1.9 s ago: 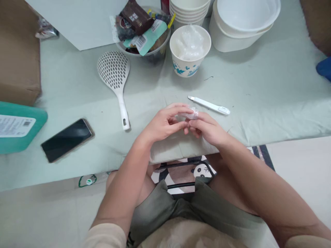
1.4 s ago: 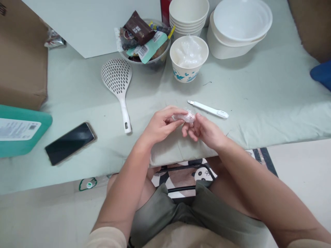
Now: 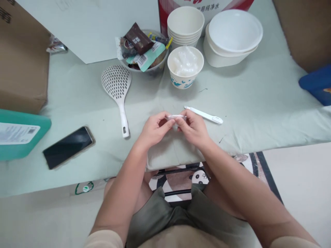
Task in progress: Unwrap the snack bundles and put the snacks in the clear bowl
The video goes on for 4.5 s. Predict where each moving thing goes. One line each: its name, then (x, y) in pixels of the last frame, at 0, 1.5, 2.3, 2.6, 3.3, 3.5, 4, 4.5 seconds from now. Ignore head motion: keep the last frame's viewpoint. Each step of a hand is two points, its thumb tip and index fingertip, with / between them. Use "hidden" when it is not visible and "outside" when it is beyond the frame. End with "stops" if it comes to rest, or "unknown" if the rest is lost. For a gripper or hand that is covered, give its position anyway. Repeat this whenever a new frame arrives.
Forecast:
clear bowl of snacks: (144, 53) (144, 49) (170, 66) (207, 72) (268, 80) (287, 89) (285, 95) (290, 80)
paper cup with plastic wrap scraps: (185, 67) (185, 67) (216, 67) (250, 71) (312, 55) outside (318, 59) outside
left hand: (180, 120)/(173, 124) (156, 75)/(157, 72) (179, 91)/(176, 103) (212, 95)/(205, 107) (267, 108)/(256, 116) (278, 118)/(260, 125) (260, 119)/(253, 126) (277, 105)/(265, 112)
right hand: (171, 116)/(177, 124) (182, 90)/(184, 74) (214, 84)/(215, 87) (248, 86)/(244, 88) (284, 93)/(293, 84) (293, 108)/(308, 99) (306, 80)/(314, 74) unknown

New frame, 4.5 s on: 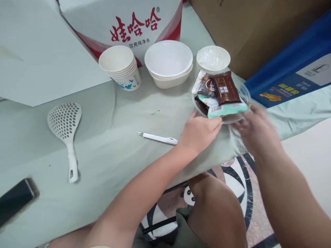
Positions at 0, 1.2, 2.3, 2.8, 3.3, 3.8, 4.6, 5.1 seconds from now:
clear bowl of snacks: (221, 98) (201, 34) hidden (195, 39) stops
round white plastic bowl: (169, 59) (169, 59) (158, 37) (151, 105) (153, 109) stops
empty paper cup with blue print: (117, 60) (117, 60) (117, 60) (117, 60) (115, 65) (100, 53) (93, 136) (93, 136)
left hand: (219, 122)/(214, 128) (149, 153)/(153, 149) (67, 175)/(69, 170) (77, 154)/(92, 155) (65, 155)/(76, 158) (35, 161)/(59, 161) (65, 172)/(62, 149) (67, 169)/(67, 165)

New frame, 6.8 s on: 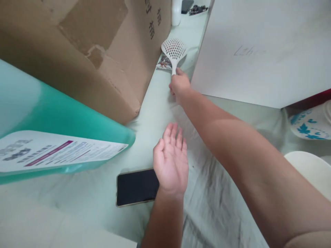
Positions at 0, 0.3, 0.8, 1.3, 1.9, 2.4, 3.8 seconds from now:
white slotted spoon: (173, 67) (172, 67) (173, 104) (225, 129) (221, 132) (221, 127) (221, 127)
plastic-wrapped dark brown snack: (166, 69) (164, 71) (161, 115) (174, 122) (174, 122) (166, 110) hidden
left hand: (160, 136)/(171, 122) (161, 143)/(174, 127) (163, 150)/(175, 135) (184, 150)/(195, 148) (170, 146)/(179, 146) (156, 155)/(166, 150) outside

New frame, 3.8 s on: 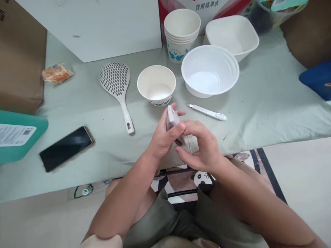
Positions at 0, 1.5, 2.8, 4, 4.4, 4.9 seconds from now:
plastic-wrapped dark brown snack: (175, 125) (165, 123) (162, 121) (136, 111) (140, 112) (143, 114)
white utility knife: (207, 112) (178, 135) (173, 137) (180, 128) (175, 107) (181, 109)
left hand: (185, 122)/(178, 108) (166, 112)/(173, 108) (160, 109)/(173, 104) (111, 97)/(133, 91) (126, 98)/(142, 96) (131, 100)/(146, 99)
right hand: (182, 141)/(180, 139) (173, 133)/(174, 140) (165, 132)/(170, 147) (172, 131)/(181, 140) (173, 98)/(172, 113) (177, 111)/(182, 120)

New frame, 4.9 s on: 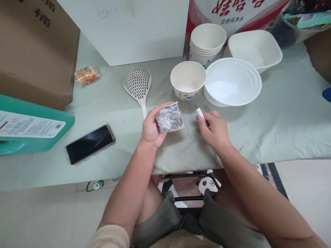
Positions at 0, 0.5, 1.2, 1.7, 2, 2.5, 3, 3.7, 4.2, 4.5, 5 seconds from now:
plastic-wrapped dark brown snack: (169, 118) (186, 125) (169, 117) (176, 127) (183, 127) (183, 131) (187, 140) (186, 120) (205, 120) (207, 117) (206, 117)
left hand: (157, 104)/(171, 104) (183, 111)/(193, 111) (156, 102)/(167, 100) (165, 113)/(172, 111) (179, 111)/(184, 114) (182, 113)/(193, 121) (190, 123)/(200, 133) (178, 107)/(192, 111) (205, 131)/(192, 121) (199, 125)/(192, 124) (192, 124)/(194, 127)
right hand: (197, 117)/(199, 126) (199, 124)/(199, 119) (192, 133)/(192, 136) (197, 128)/(197, 126) (196, 127)/(194, 128) (211, 116)/(209, 123) (210, 119)/(207, 121) (207, 120)/(208, 115) (204, 121)/(200, 115) stops

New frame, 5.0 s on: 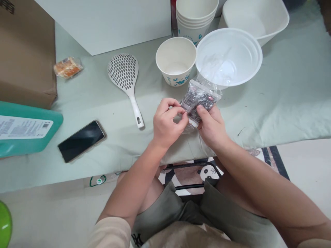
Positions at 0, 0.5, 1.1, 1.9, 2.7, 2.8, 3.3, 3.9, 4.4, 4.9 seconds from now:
plastic-wrapped dark brown snack: (198, 102) (205, 96) (207, 96) (214, 94) (185, 115) (184, 116) (183, 114) (176, 109) (170, 110) (176, 118)
left hand: (183, 112)/(186, 115) (191, 117)/(182, 105) (189, 106)/(175, 106) (188, 118)/(180, 114) (183, 106)/(181, 107) (186, 109)/(182, 107) (193, 113)/(186, 111) (173, 95)/(173, 102) (166, 92)/(164, 100) (177, 100)/(170, 103)
right hand: (196, 104)/(192, 101) (207, 99)/(203, 92) (212, 93)/(208, 96) (220, 91)/(219, 93) (190, 110)/(185, 104) (188, 111)/(184, 104) (181, 119)/(191, 122) (195, 108)/(199, 116) (204, 104)/(215, 98) (201, 104)/(201, 107)

